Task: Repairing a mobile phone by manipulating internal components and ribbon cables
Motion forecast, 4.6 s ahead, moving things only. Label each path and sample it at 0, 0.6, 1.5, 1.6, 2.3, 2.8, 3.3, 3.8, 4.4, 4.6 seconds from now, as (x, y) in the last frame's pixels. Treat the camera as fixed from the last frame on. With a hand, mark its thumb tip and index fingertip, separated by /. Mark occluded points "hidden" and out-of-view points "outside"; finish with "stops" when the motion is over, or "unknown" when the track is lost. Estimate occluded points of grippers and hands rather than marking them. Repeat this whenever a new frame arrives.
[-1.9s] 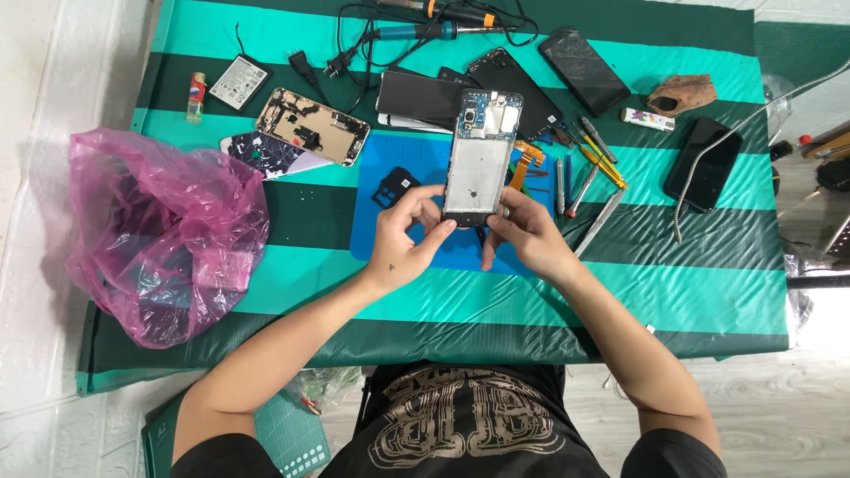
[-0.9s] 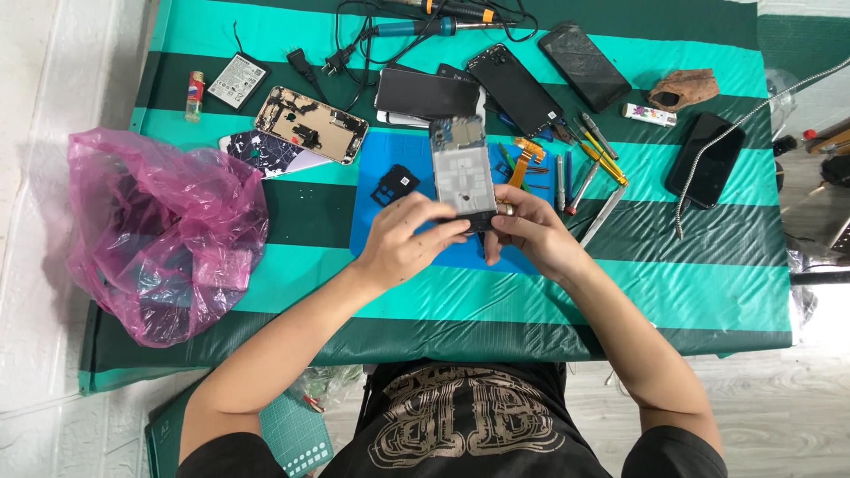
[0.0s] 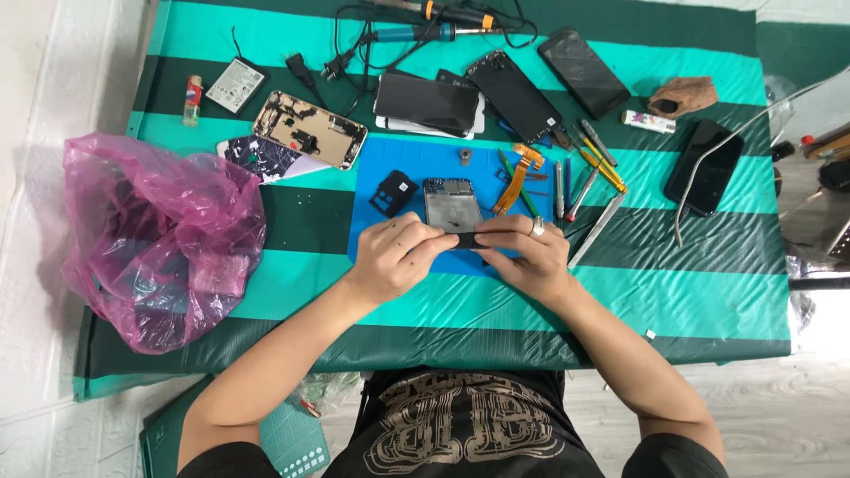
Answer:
opened phone chassis with blue circuit board: (452, 211) (452, 211) (453, 205) (452, 201) (490, 195) (452, 179) (476, 189) (475, 187) stops
small black phone bottom cover strip: (465, 240) (467, 240) (465, 249) (465, 253) (477, 261) (464, 237) hidden hidden hidden (461, 243)
left hand: (438, 231)/(457, 236) (453, 234)/(452, 238) (444, 240)/(455, 248) (445, 248)/(456, 256) (452, 269)/(442, 222) (459, 241)/(456, 220) (457, 233)/(448, 188) (457, 234)/(449, 188) (454, 238)/(447, 195) (459, 235)/(451, 198)
right hand: (472, 246)/(473, 240) (477, 238)/(478, 238) (473, 249)/(472, 247) (475, 254)/(474, 253) (502, 253)/(496, 266) (506, 212)/(498, 195) (467, 238)/(474, 235) (465, 239)/(472, 234) (460, 233)/(467, 224) (472, 235)/(468, 226)

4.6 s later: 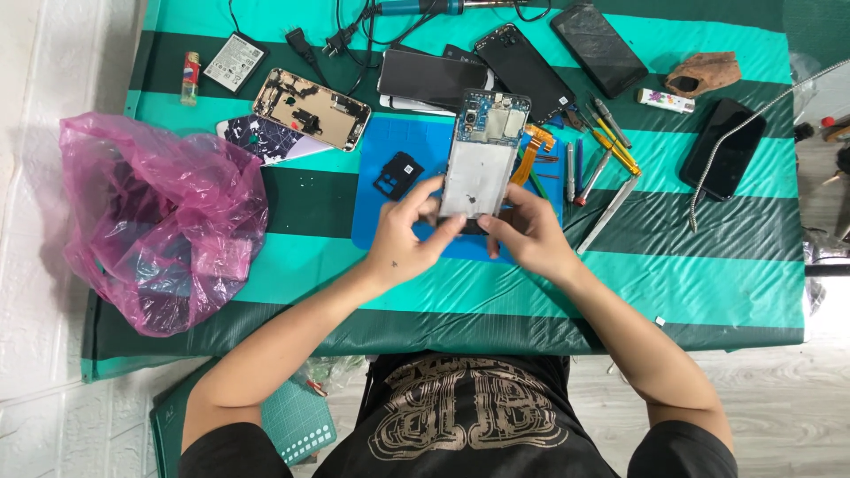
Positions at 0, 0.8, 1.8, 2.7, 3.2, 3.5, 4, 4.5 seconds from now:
opened phone chassis with blue circuit board: (481, 162) (459, 196) (467, 175) (480, 159) (469, 172) stops
small black phone bottom cover strip: (469, 227) (458, 245) (460, 229) (472, 218) stops
left hand: (466, 218)/(459, 180) (401, 187)/(393, 144) (449, 236)/(450, 209) (467, 217)/(460, 210) (462, 230)/(461, 223) (463, 231)/(459, 230) (459, 226)/(458, 230) (451, 223)/(457, 220)
right hand: (480, 219)/(476, 210) (468, 246)/(475, 202) (487, 219)/(480, 196) (491, 208)/(492, 190) (483, 216)/(481, 199) (483, 214)/(478, 200) stops

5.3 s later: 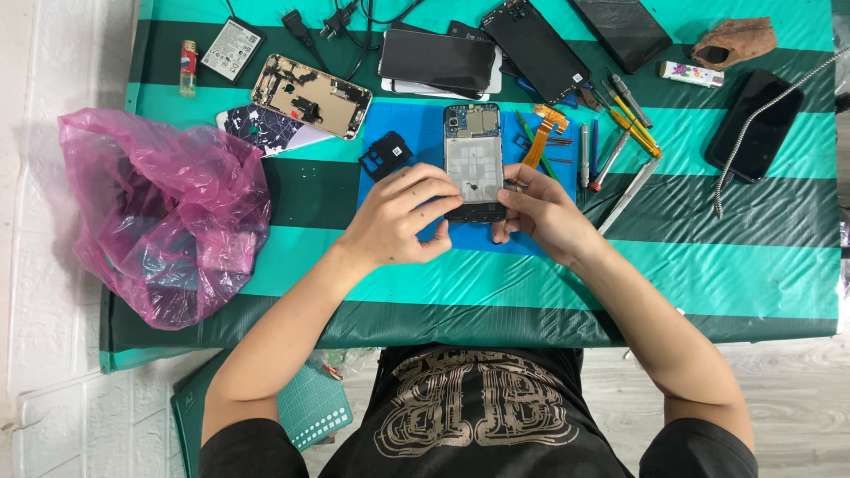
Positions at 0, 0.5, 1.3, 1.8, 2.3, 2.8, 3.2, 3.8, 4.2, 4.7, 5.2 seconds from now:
opened phone chassis with blue circuit board: (474, 162) (475, 164) (473, 153) (476, 154) (472, 153) (470, 154) (466, 154) (474, 159) (468, 159) (468, 156) (490, 135)
small black phone bottom cover strip: (475, 212) (477, 213) (475, 213) (476, 209) hidden hidden hidden (468, 214) (470, 212) (457, 183) hidden
left hand: (442, 216)/(459, 204) (445, 220)/(459, 205) (459, 216)/(470, 213) (463, 213)/(472, 209) (455, 213)/(476, 203) (459, 219)/(474, 211) (460, 215)/(476, 210) (464, 215)/(473, 208) (464, 221)/(475, 205) (441, 182)/(450, 176) (447, 199)/(450, 162)
right hand: (504, 193)/(488, 183) (505, 192)/(489, 184) (486, 203)/(482, 180) (484, 199)/(480, 178) (485, 200)/(480, 176) (480, 204)/(476, 178) (482, 206)/(478, 178) (489, 201)/(481, 178) (493, 196)/(480, 178) (493, 192)/(481, 175) (516, 179)/(503, 158)

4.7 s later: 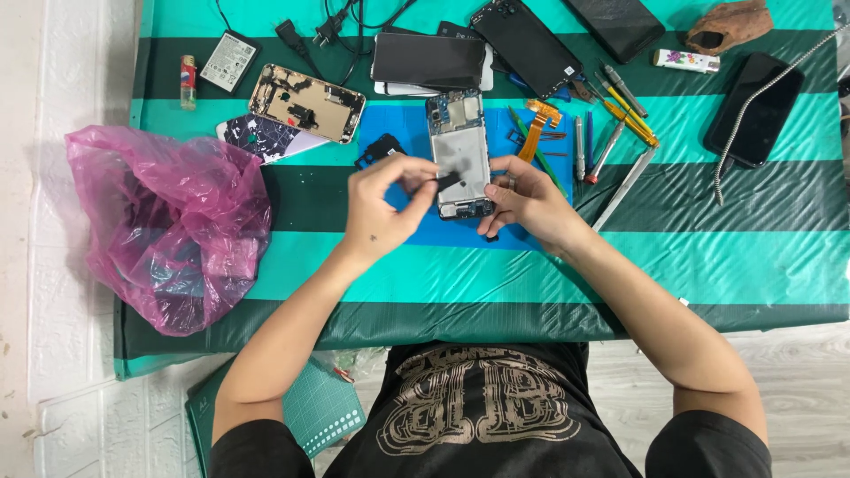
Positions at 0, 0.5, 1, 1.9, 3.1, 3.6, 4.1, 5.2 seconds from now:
opened phone chassis with blue circuit board: (461, 154) (480, 132) (463, 135) (464, 134) (472, 134) (470, 136) (468, 144) (464, 142)
left hand: (433, 180)/(440, 174) (440, 197)/(442, 161) (452, 202)/(456, 185) (453, 198)/(455, 182) (460, 213)/(458, 181) (458, 212)/(458, 182) (459, 213)/(459, 191) (458, 209)/(452, 193)
right hand: (487, 188)/(474, 172) (508, 174)/(495, 154) (491, 204)/(477, 156) (486, 215)/(475, 155) (487, 211)/(477, 163) (482, 212)/(475, 175) (483, 210)/(479, 185) (474, 213)/(470, 185)

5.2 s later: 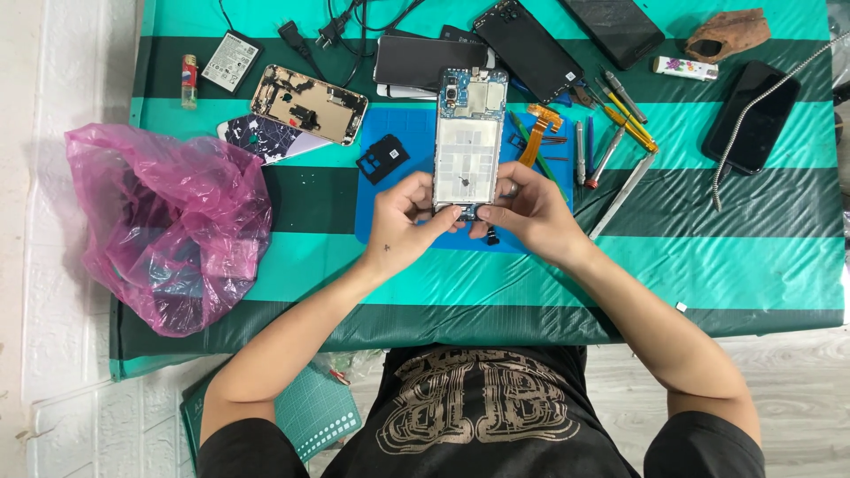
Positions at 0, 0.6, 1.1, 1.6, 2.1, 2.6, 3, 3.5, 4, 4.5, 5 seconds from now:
opened phone chassis with blue circuit board: (469, 143) (474, 141) (465, 135) (442, 137) (421, 127) (448, 147) (447, 150) (450, 152) (462, 157) (465, 157) (456, 137)
orange ribbon cable: (535, 135) (535, 135) (535, 135) (535, 135) (535, 135) (536, 137) (548, 139) (581, 139) (581, 134) (561, 157) (513, 194)
left hand: (462, 210)/(456, 195) (465, 213)/(457, 190) (463, 207)/(450, 180) (429, 170)/(429, 152) (404, 165)/(407, 148) (426, 181)/(433, 162) (427, 183)/(435, 164) (429, 183)/(437, 165) (438, 186)/(446, 167) (442, 188)/(449, 166) (448, 204)/(443, 151)
right hand: (477, 215)/(474, 186) (480, 216)/(480, 176) (478, 209)/(471, 166) (472, 226)/(480, 158) (554, 143)/(549, 123) (533, 165)/(515, 164) (537, 163)/(531, 159) (591, 117)/(585, 118) (592, 131)/(558, 124) (574, 132)/(551, 122) (499, 185)/(506, 169)

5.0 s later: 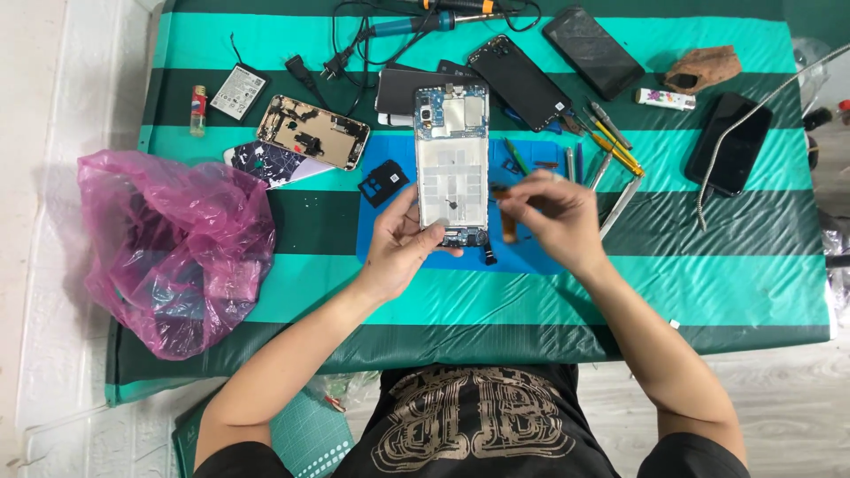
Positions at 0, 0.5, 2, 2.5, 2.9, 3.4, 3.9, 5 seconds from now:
opened phone chassis with blue circuit board: (453, 166) (448, 167) (435, 187) (440, 178) (461, 178) stops
orange ribbon cable: (507, 219) (500, 218) hidden hidden hidden hidden (498, 255) (468, 222)
left hand: (446, 229)/(441, 179) (442, 224)/(446, 184) (446, 229)/(459, 188) (448, 223)/(459, 196) (452, 223)/(460, 198) (450, 218)/(458, 194) (451, 219)/(459, 198) (455, 222)/(457, 202)
right hand: (494, 210)/(500, 196) (490, 213)/(486, 212) (483, 241)/(474, 244) (482, 235)/(477, 230) (486, 229)/(488, 233) (477, 229)/(485, 233) (479, 237)/(490, 206) (482, 231)/(496, 215)

